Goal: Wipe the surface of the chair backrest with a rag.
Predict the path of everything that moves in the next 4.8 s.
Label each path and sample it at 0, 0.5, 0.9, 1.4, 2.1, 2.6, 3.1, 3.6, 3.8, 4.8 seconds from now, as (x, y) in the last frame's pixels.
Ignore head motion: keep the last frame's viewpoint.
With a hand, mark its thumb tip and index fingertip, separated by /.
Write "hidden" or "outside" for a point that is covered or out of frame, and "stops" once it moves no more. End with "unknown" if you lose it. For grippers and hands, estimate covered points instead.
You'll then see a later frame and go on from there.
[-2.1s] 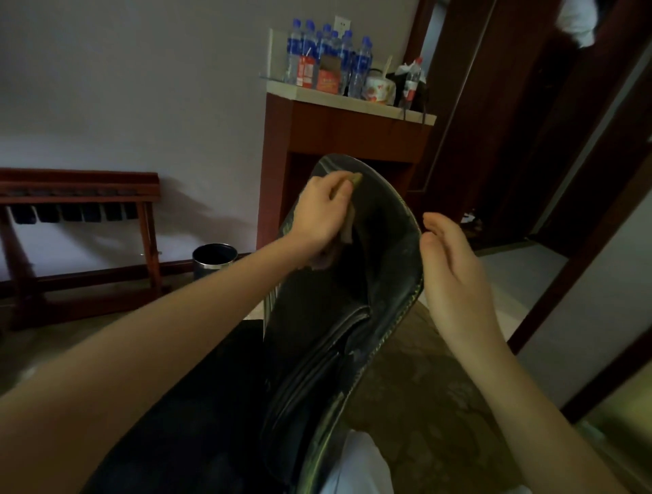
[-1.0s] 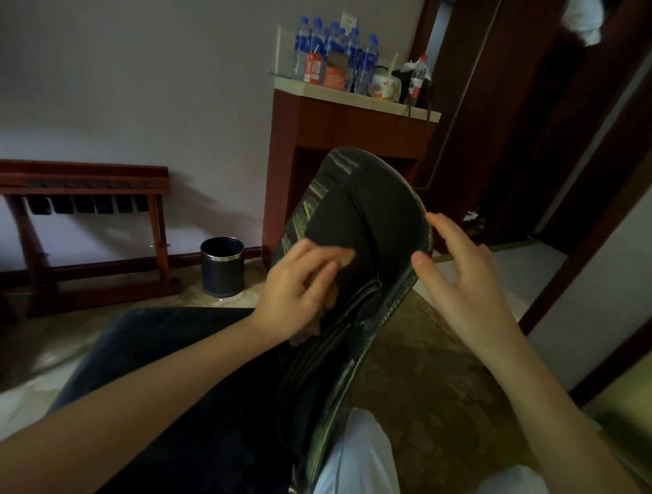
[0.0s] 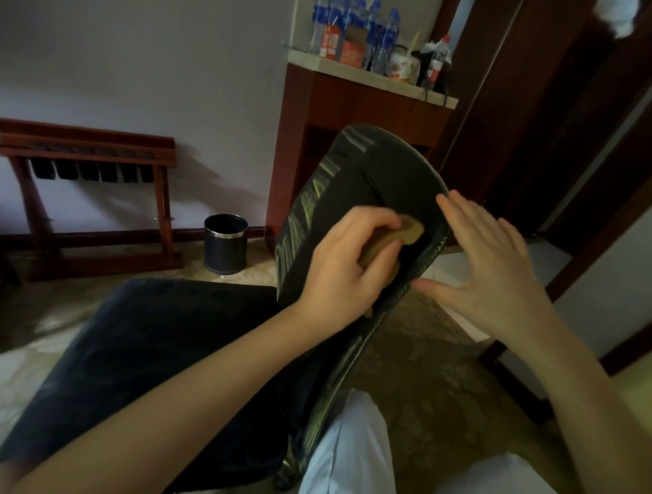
yellow-brown rag: (385, 244) (382, 280) (363, 281) (425, 235) (428, 229) (340, 319) (344, 372) (337, 351) (325, 356) (288, 420)
black swivel chair: (301, 341) (297, 327) (296, 336) (309, 334) (309, 334) (302, 316) (291, 312) (269, 361) (253, 378) (239, 388)
left hand: (393, 239)/(399, 218) (389, 286)/(394, 275) (374, 277)/(385, 260) (431, 254)/(442, 242) (436, 240)/(450, 239) (362, 342)/(374, 328) (331, 317)/(334, 298) (348, 340)/(341, 307) (341, 353)/(322, 306) (297, 425)/(287, 372)
right hand: (405, 280)/(435, 189) (413, 275)/(439, 190) (423, 271)/(438, 190) (442, 257)/(450, 193) (437, 258)/(451, 194) (426, 283)/(398, 236) (414, 253)/(394, 248) (394, 271)/(374, 266) (368, 286)/(345, 281) (313, 373)/(293, 343)

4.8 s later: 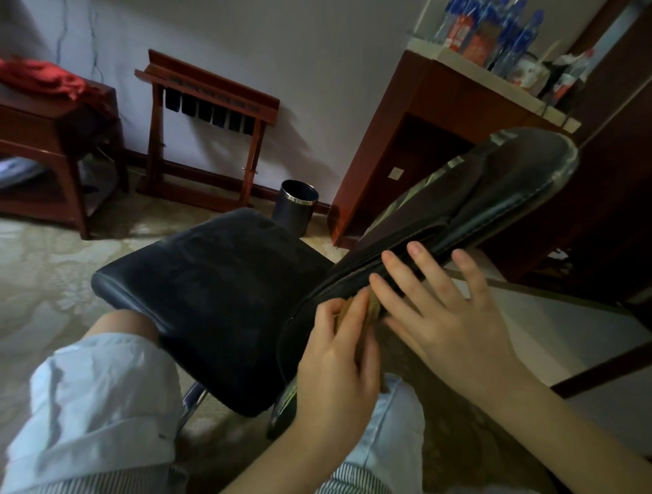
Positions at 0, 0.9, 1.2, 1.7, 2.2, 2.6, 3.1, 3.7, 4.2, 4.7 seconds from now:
yellow-brown rag: (367, 321) (379, 325) (336, 369) (350, 361) (317, 387) (356, 373) (311, 379) (317, 397) (309, 419) (302, 427)
black swivel chair: (326, 285) (343, 284) (338, 283) (341, 282) (345, 279) (343, 282) (342, 286) (337, 287) (335, 288) (329, 291)
left hand: (377, 325)/(375, 283) (387, 327)/(383, 287) (334, 355)/(343, 329) (350, 355)/(355, 322) (316, 389)/(319, 361) (354, 363)/(350, 327) (307, 376)/(309, 356) (316, 388)/(317, 366) (298, 400)/(300, 383) (294, 408)/(297, 391)
right hand: (394, 297)/(385, 262) (403, 287)/(402, 270) (409, 292)/(394, 276) (377, 333)/(364, 314) (379, 321)/(368, 313) (376, 324)/(366, 313) (383, 329)/(365, 318) (343, 346)/(344, 348) (346, 358)/(334, 353) (340, 358)/(335, 355)

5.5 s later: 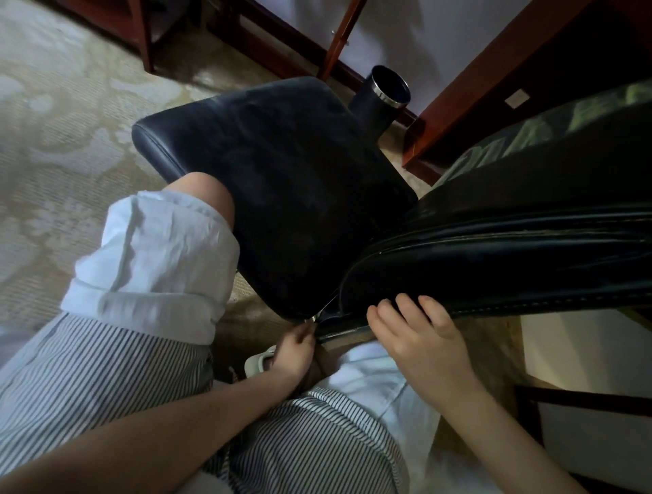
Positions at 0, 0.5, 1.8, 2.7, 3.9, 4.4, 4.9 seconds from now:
yellow-brown rag: (318, 359) (339, 357) (381, 370) (421, 354) (530, 333) outside outside
black swivel chair: (407, 224) (408, 227) (409, 227) (422, 235) (490, 247) (515, 264) (550, 290)
left hand: (310, 331)/(314, 321) (329, 324)/(334, 307) (368, 312)/(377, 303) (396, 315)/(401, 293) (522, 340)/(565, 323) outside outside
right hand: (403, 314)/(387, 306) (395, 317)/(384, 306) (392, 323)/(384, 303) (473, 300)/(453, 275) outside outside outside

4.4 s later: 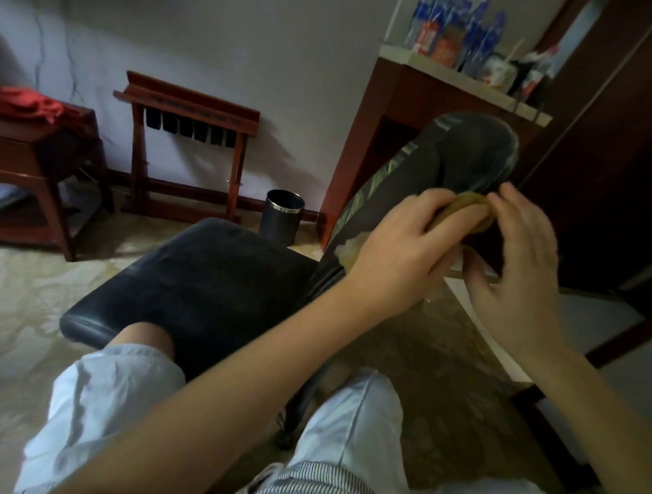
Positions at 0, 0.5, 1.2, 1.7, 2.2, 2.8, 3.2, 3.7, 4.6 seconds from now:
yellow-brown rag: (453, 211) (409, 264) (466, 153) (451, 167) (433, 158) (430, 176) (435, 166) (425, 165) (418, 151)
black swivel chair: (326, 285) (340, 290) (388, 244) (388, 229) (404, 199) (406, 190) (403, 193) (382, 225) (383, 230)
left hand: (449, 229)/(465, 201) (413, 284)/(430, 268) (512, 130)/(528, 134) (499, 133)/(526, 135) (482, 129)/(515, 128) (488, 152)/(536, 160) (494, 132)/(531, 130) (478, 132)/(510, 124) (465, 121)/(495, 116)
right hand: (471, 249)/(491, 191) (467, 242)/(497, 186) (536, 163)/(561, 116) (472, 161)/(537, 127) (471, 163)/(553, 124) (471, 157)/(566, 116) (469, 163)/(557, 109) (499, 111)/(494, 109) (471, 134)/(496, 114)

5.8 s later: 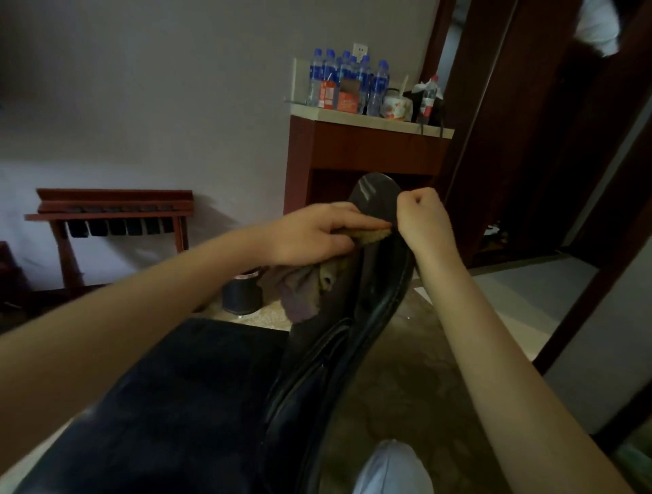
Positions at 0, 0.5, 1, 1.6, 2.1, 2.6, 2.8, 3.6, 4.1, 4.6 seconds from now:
yellow-brown rag: (306, 277) (180, 272) outside outside outside outside outside outside outside outside
black swivel chair: (311, 356) (235, 430) outside (161, 443) (112, 421) (125, 471) (127, 469) (82, 479) outside (57, 476)
left hand: (354, 241)/(393, 226) (252, 214)/(298, 197) outside outside outside outside outside outside outside outside
right hand: (403, 191)/(399, 204) (289, 190)/(291, 165) outside (62, 289)/(51, 226) outside outside (21, 378)/outside outside outside outside

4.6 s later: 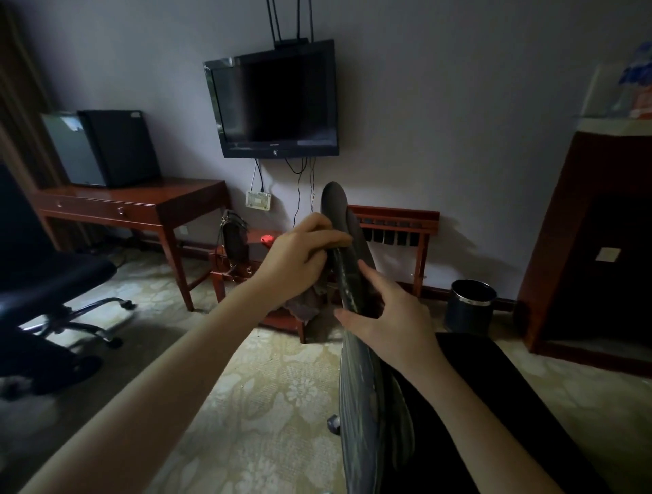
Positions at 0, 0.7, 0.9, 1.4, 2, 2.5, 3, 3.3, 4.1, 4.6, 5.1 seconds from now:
yellow-brown rag: (309, 297) (286, 304) (282, 310) (371, 260) (350, 210) (342, 205) (326, 246) (354, 231) (373, 239) (357, 274) (361, 268)
black swivel chair: (397, 382) (389, 381) (385, 383) (382, 377) (363, 338) (362, 335) (366, 347) (367, 348) (377, 342) (377, 349) (374, 349)
left hand: (323, 244)/(348, 236) (306, 253)/(335, 248) (308, 259)/(343, 254) (371, 210)/(382, 189) (328, 204)/(326, 199) (315, 200)/(322, 199) (310, 204)/(322, 201) (311, 203)/(318, 205) (350, 244)/(356, 242) (351, 248)/(352, 242) (350, 244)/(352, 246)
right hand: (332, 307)/(353, 250) (299, 287)/(329, 237) (302, 309)/(321, 245) (387, 243)/(389, 217) (344, 192)/(349, 190) (335, 210)/(332, 203) (325, 262)/(316, 238) (343, 238)/(339, 228) (369, 246)/(363, 231) (355, 284)/(353, 267) (354, 274)/(351, 255)

